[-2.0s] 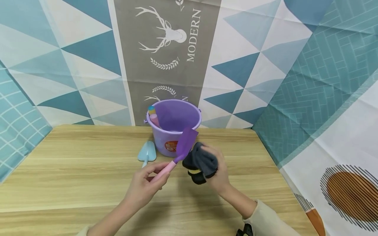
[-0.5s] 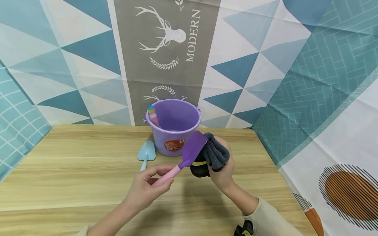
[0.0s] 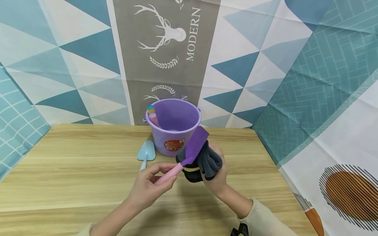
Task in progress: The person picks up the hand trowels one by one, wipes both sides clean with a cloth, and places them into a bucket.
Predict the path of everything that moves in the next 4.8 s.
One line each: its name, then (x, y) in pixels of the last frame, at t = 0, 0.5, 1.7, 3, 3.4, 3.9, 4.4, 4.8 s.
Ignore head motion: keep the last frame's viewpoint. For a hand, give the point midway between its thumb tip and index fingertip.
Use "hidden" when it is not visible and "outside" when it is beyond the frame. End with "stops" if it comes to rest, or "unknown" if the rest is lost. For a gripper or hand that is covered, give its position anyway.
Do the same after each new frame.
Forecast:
purple trowel with pink handle: (183, 163) (182, 164) (181, 163) (180, 166) (182, 169) (179, 166) (172, 158) (166, 152)
dark gray cloth: (202, 161) (204, 166) (201, 171) (211, 155) (210, 153) (200, 164) (196, 168) (198, 169)
left hand: (172, 174) (169, 176) (167, 176) (166, 177) (168, 180) (165, 176) (158, 171) (152, 165)
right hand: (199, 154) (198, 156) (195, 162) (204, 145) (205, 142) (194, 152) (186, 163) (189, 167)

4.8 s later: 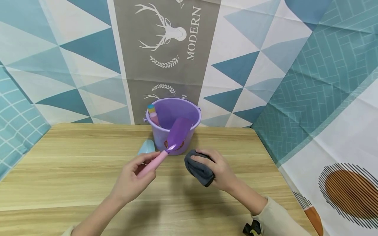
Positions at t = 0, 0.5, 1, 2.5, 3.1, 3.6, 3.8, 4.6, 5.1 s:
purple trowel with pink handle: (167, 151) (164, 144) (161, 135) (163, 123) (160, 123) (160, 120) stops
dark gray cloth: (199, 168) (200, 170) (201, 172) (201, 173) (199, 174) stops
left hand: (153, 164) (151, 157) (144, 146) (149, 125) (150, 118) (153, 112) (154, 110) stops
right hand: (190, 166) (190, 170) (191, 172) (190, 174) (188, 175) (189, 174) (189, 175) stops

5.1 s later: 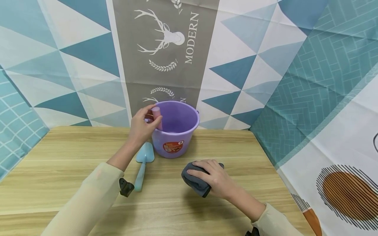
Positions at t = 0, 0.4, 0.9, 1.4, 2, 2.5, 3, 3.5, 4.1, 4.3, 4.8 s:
green trowel with yellow handle: (152, 113) (152, 113) (152, 113) (152, 113) (152, 113) (158, 117) (169, 119) (176, 119) stops
left hand: (154, 111) (154, 111) (151, 114) (150, 115) (151, 117) (149, 117) (144, 120) (135, 133) (131, 154) (132, 161) (137, 170)

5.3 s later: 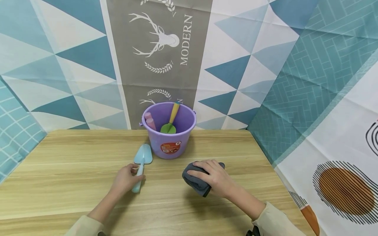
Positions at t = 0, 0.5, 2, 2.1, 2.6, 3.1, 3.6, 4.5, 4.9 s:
dark gray cloth: (198, 178) (199, 178) (198, 176) (198, 176) (197, 175) (194, 173) (190, 172) (189, 166) (194, 167)
light blue trowel: (142, 165) (141, 165) (137, 167) (138, 168) (143, 170) (154, 176) (162, 179) (169, 177) (168, 176)
left hand: (136, 173) (134, 174) (127, 174) (127, 175) (131, 178) (140, 185) (147, 188) (159, 183) (156, 183)
right hand: (187, 179) (188, 180) (187, 178) (188, 178) (187, 176) (184, 175) (179, 174) (174, 172) (180, 168)

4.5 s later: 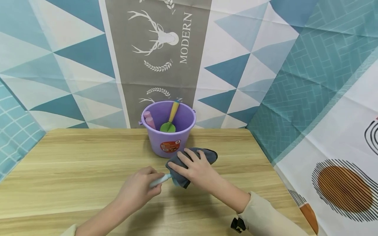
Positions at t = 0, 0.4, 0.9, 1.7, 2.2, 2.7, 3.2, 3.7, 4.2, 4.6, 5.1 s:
dark gray cloth: (188, 165) (194, 166) (202, 161) (195, 165) (203, 161) (190, 169) (202, 159) (190, 170) (195, 169) (201, 164) (203, 160)
light blue trowel: (168, 176) (168, 175) (166, 173) (169, 172) (163, 169) (167, 168) (164, 168) (164, 166) (164, 168) (164, 168) (163, 171)
left hand: (158, 182) (155, 182) (153, 181) (155, 179) (149, 178) (154, 176) (151, 177) (152, 174) (152, 175) (150, 177) (148, 179)
right hand: (174, 171) (179, 166) (188, 159) (177, 167) (187, 161) (172, 173) (186, 159) (174, 172) (178, 170) (187, 164) (189, 159)

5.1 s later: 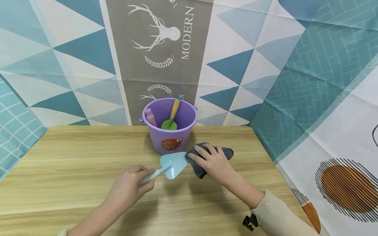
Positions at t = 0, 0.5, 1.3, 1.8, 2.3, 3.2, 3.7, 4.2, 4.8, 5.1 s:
dark gray cloth: (205, 159) (190, 163) (195, 162) (201, 160) (202, 156) (201, 152) (198, 154) (192, 167) (203, 150) (198, 155)
light blue trowel: (164, 169) (168, 172) (169, 172) (166, 174) (165, 167) (176, 162) (179, 159) (173, 156) (180, 163) (180, 162)
left hand: (149, 178) (156, 179) (156, 180) (152, 181) (151, 178) (168, 172) (173, 169) (165, 167) (169, 175) (170, 173)
right hand: (191, 157) (173, 162) (178, 162) (187, 159) (195, 152) (195, 143) (192, 144) (184, 160) (198, 140) (195, 145)

